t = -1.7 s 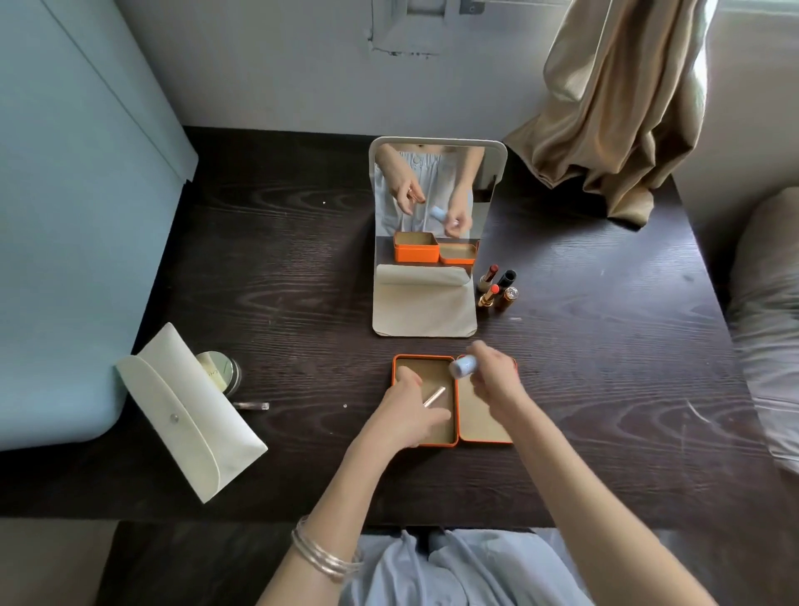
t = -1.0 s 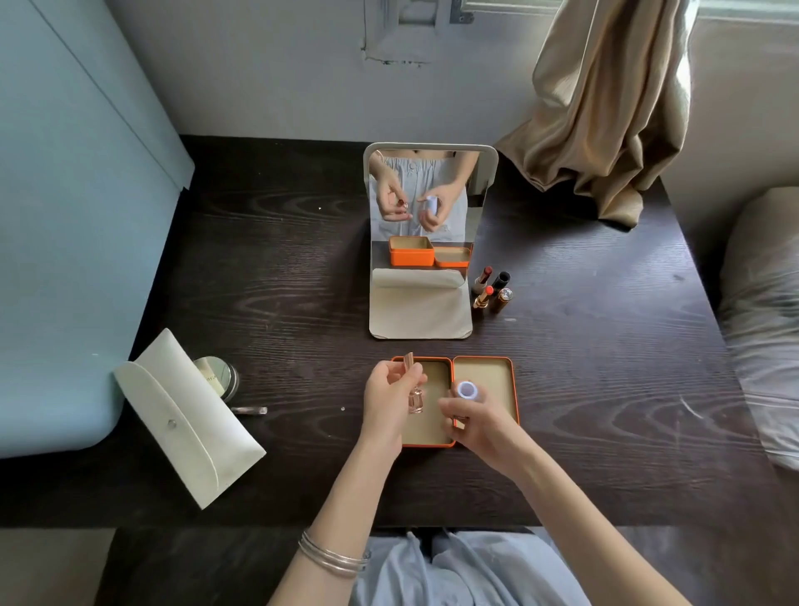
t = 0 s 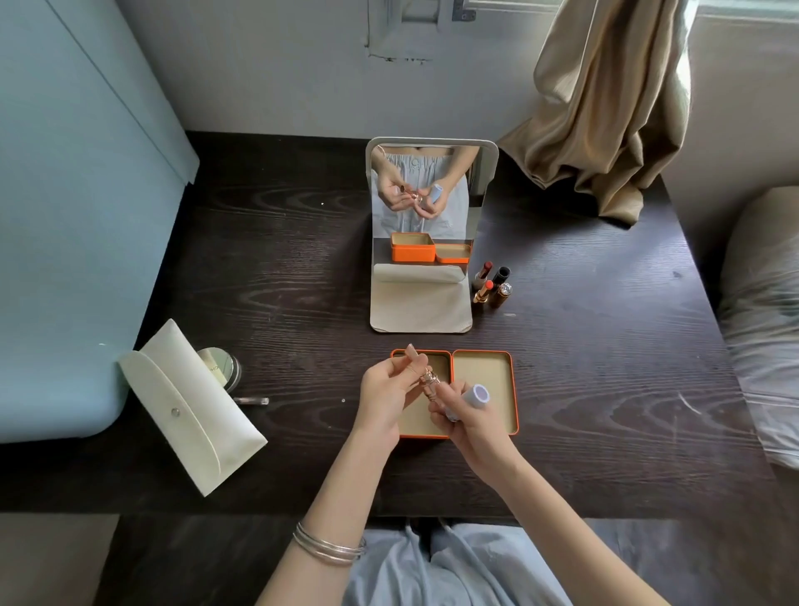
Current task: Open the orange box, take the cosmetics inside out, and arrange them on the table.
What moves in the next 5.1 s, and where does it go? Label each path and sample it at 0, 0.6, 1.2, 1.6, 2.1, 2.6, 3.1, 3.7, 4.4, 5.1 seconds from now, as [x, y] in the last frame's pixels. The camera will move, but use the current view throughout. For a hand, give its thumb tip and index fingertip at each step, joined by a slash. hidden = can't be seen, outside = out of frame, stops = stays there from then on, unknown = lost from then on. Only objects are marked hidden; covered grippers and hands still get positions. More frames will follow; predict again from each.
rose-gold lipstick: [423, 371] [422, 377] [422, 380] [421, 379] [425, 384] [431, 388] [459, 396] [463, 362] [496, 312] [483, 316]
pale blue lipstick cap: [472, 400] [470, 407] [470, 405] [469, 406] [470, 408] [470, 406] [457, 372] [442, 349] [427, 330] [433, 328]
left hand: [426, 358]/[427, 359] [423, 361]/[421, 365] [423, 362]/[420, 367] [422, 362]/[418, 366] [432, 363]/[416, 367] [444, 367]/[423, 373] [471, 379]/[454, 381] [469, 349]/[463, 355] [444, 351]/[448, 329] [450, 346]/[432, 340]
right hand: [436, 380]/[450, 396] [436, 385]/[446, 400] [437, 389]/[451, 406] [436, 394]/[451, 405] [434, 397]/[454, 407] [436, 392]/[452, 409] [445, 390]/[444, 376] [458, 360]/[441, 364] [487, 321]/[495, 306] [477, 325]/[488, 319]

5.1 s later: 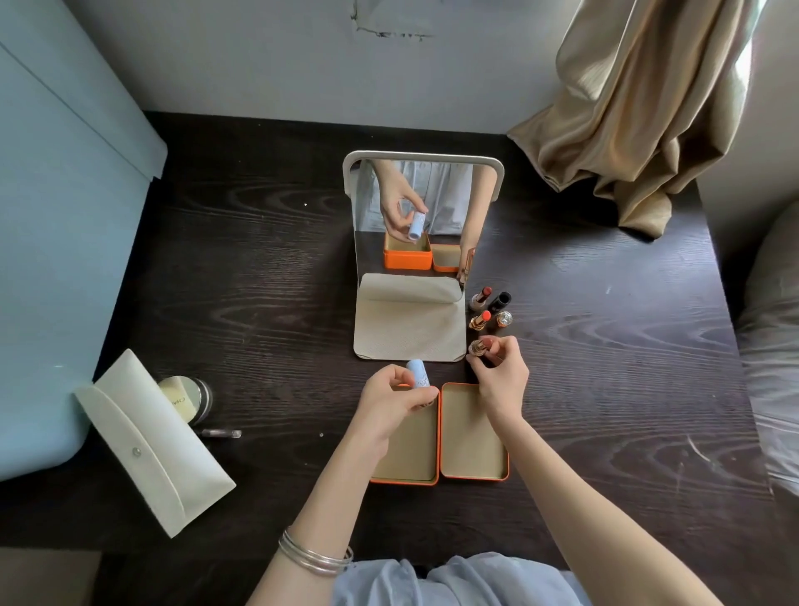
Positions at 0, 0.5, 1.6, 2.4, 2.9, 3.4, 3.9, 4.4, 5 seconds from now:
orange tin lid: [473, 432] [473, 432] [473, 432] [473, 432] [473, 432] [473, 432] [473, 432] [468, 442] [444, 473]
pale blue lipstick cap: [418, 374] [425, 376] [507, 355] [504, 346] stops
left hand: [437, 394]/[416, 386] [435, 394]/[421, 373] [427, 404]/[434, 373] [413, 394]/[422, 376] [415, 400]/[423, 382] [411, 403]/[421, 386] [389, 425]/[399, 405] [385, 436]/[396, 419] [379, 436]/[384, 406]
right hand: [471, 355]/[484, 351] [477, 369]/[499, 362] [495, 361]/[505, 349] [493, 357]/[501, 342] [491, 359]/[499, 339] [488, 361]/[505, 339] [504, 446]/[505, 429] [484, 437]/[503, 419] [427, 459]/[422, 454]

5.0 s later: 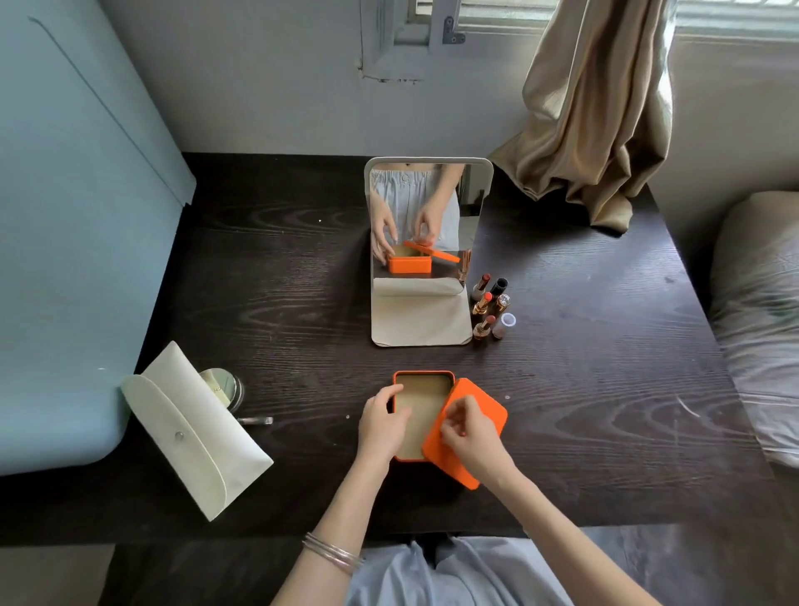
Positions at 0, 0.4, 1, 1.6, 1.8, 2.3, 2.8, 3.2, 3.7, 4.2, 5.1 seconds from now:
orange tin box base: [422, 414] [422, 414] [422, 414] [422, 414] [422, 414] [422, 416] [451, 420] [539, 389] [541, 249] [481, 185] [466, 173]
orange tin lid: [466, 432] [458, 429] [426, 414] [423, 411] [422, 412] [422, 413] [467, 416] [553, 385] [550, 243] [485, 179] [467, 168]
left hand: [403, 407]/[404, 383] [439, 411]/[431, 413] [400, 400]/[389, 388] [389, 379]/[385, 381] [390, 377]/[388, 386] [403, 398]/[387, 386] [455, 395]/[433, 391] [481, 377]/[457, 364] [435, 398]/[422, 360] [429, 397]/[422, 359] [425, 396]/[422, 356]
right hand: [449, 425]/[444, 418] [447, 443]/[450, 439] [451, 408]/[456, 390] [451, 387]/[454, 386] [449, 385]/[453, 392] [437, 402]/[450, 392] [447, 417]/[490, 383] [522, 395]/[571, 365] [526, 256]/[565, 223] [461, 184]/[501, 162] [448, 200]/[480, 155]

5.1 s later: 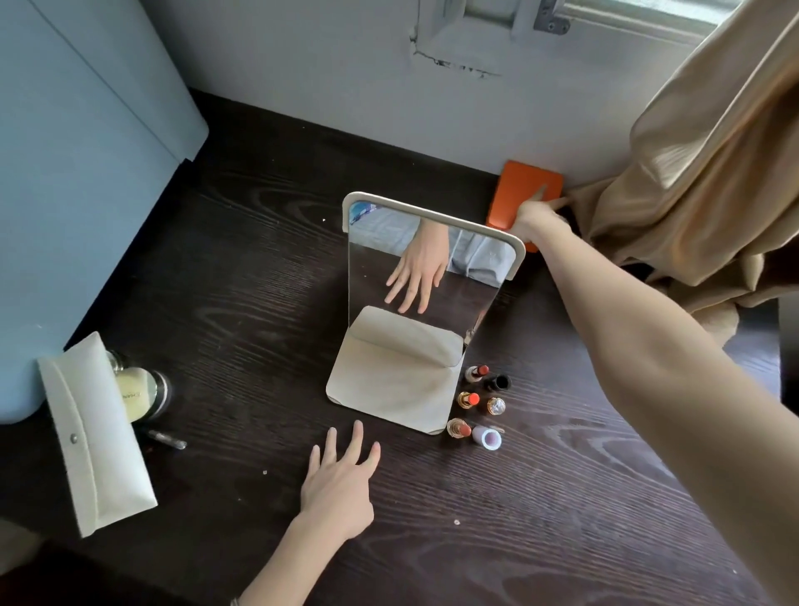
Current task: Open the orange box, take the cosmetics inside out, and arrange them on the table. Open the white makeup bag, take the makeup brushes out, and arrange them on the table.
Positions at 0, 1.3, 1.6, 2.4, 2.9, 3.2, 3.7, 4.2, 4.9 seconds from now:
white makeup bag: [96, 434] [96, 434] [96, 434] [139, 437] [223, 438] [213, 446] stops
round powder jar: [145, 395] [145, 395] [145, 395] [145, 395] [145, 395] [153, 391] [284, 502] [322, 511] [347, 486]
shiny powder jar lid: [134, 394] [134, 394] [134, 394] [134, 394] [134, 394] [148, 386] [282, 491] [320, 499] [333, 479]
left hand: [357, 485]/[377, 429] [319, 497]/[322, 449] [140, 463]/[132, 426] [125, 446]/[90, 421] [148, 416]/[144, 367] [160, 411]/[165, 359] [286, 513]/[302, 455] [322, 541]/[355, 479] [342, 511]/[353, 437]
right hand: [487, 237]/[550, 189] [298, 552]/[335, 476] [199, 517]/[240, 447] [164, 486]/[176, 455] [243, 492]/[252, 470] [232, 489]/[230, 479] [325, 467]/[267, 471] [348, 485]/[323, 471] [363, 465]/[349, 457]

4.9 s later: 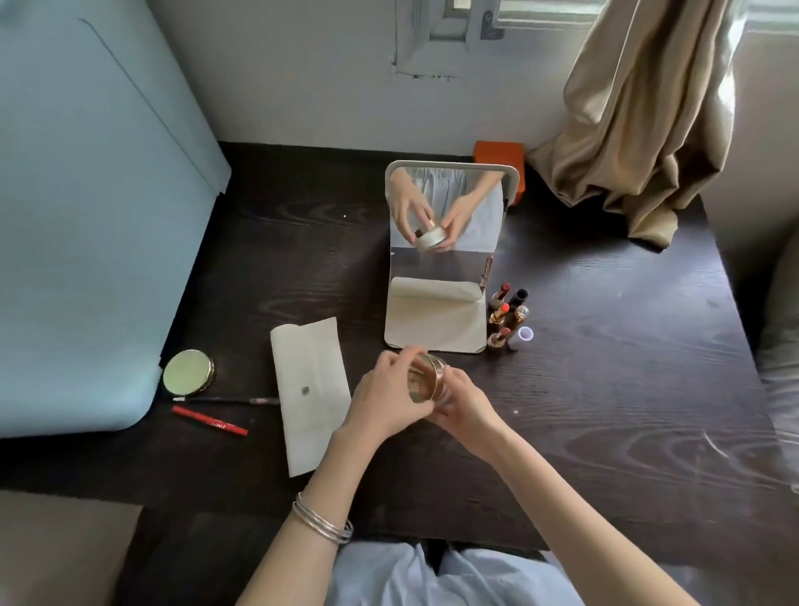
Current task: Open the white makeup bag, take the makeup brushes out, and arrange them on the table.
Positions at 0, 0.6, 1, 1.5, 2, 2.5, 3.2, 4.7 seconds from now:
white makeup bag: [312, 394] [312, 394] [312, 394] [312, 394] [312, 394] [339, 419] [354, 464] [354, 464]
round powder jar: [433, 381] [366, 313] [356, 286] stops
shiny powder jar lid: [422, 377] [320, 309] [309, 273] [320, 281] stops
green and gold cushion compact: [188, 372] [188, 372] [188, 372] [188, 372] [188, 372] [188, 372] [186, 374] [374, 369]
left hand: [435, 399]/[428, 344] [331, 331]/[312, 276] [320, 302]/[304, 239] [326, 299]/[314, 250] [307, 323]/[291, 306] [305, 353]/[293, 364] [210, 371]/[202, 346] [379, 380]/[382, 357]
right hand: [439, 366]/[424, 370] [381, 303]/[371, 306] [372, 286]/[370, 290] [371, 289]/[373, 293] [329, 342]/[359, 335] [331, 379]/[332, 379] [292, 401]/[300, 384] [363, 375]/[343, 368]

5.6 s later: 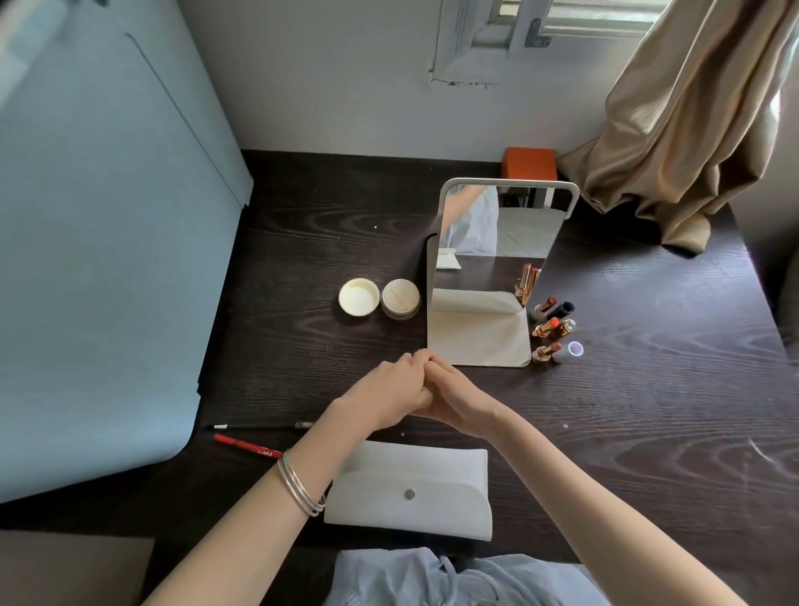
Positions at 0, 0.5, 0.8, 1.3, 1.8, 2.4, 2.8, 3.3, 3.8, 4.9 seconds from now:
green and gold cushion compact: [424, 386] [418, 382] [425, 385] [389, 374] [380, 369] [372, 358] [372, 347] [371, 342] stops
black eyebrow pencil: [265, 426] [265, 426] [265, 426] [265, 426] [265, 426] [265, 426] [265, 426] [265, 426] [264, 416] [410, 361]
left hand: [426, 386]/[432, 356] [425, 392]/[429, 362] [419, 381]/[424, 354] [353, 342]/[372, 318] [335, 341]/[354, 320] [331, 343]/[337, 325] [334, 345]/[335, 333] [337, 344]/[334, 333] [298, 418]/[304, 404] [409, 352]/[415, 347]
right hand: [410, 367]/[399, 370] [398, 373]/[391, 363] [412, 382]/[393, 366] [411, 375]/[390, 358] [383, 374]/[390, 336] [393, 358]/[394, 350] [395, 346]/[406, 337] [398, 340]/[409, 330] [350, 375]/[350, 369] [418, 375]/[415, 380]

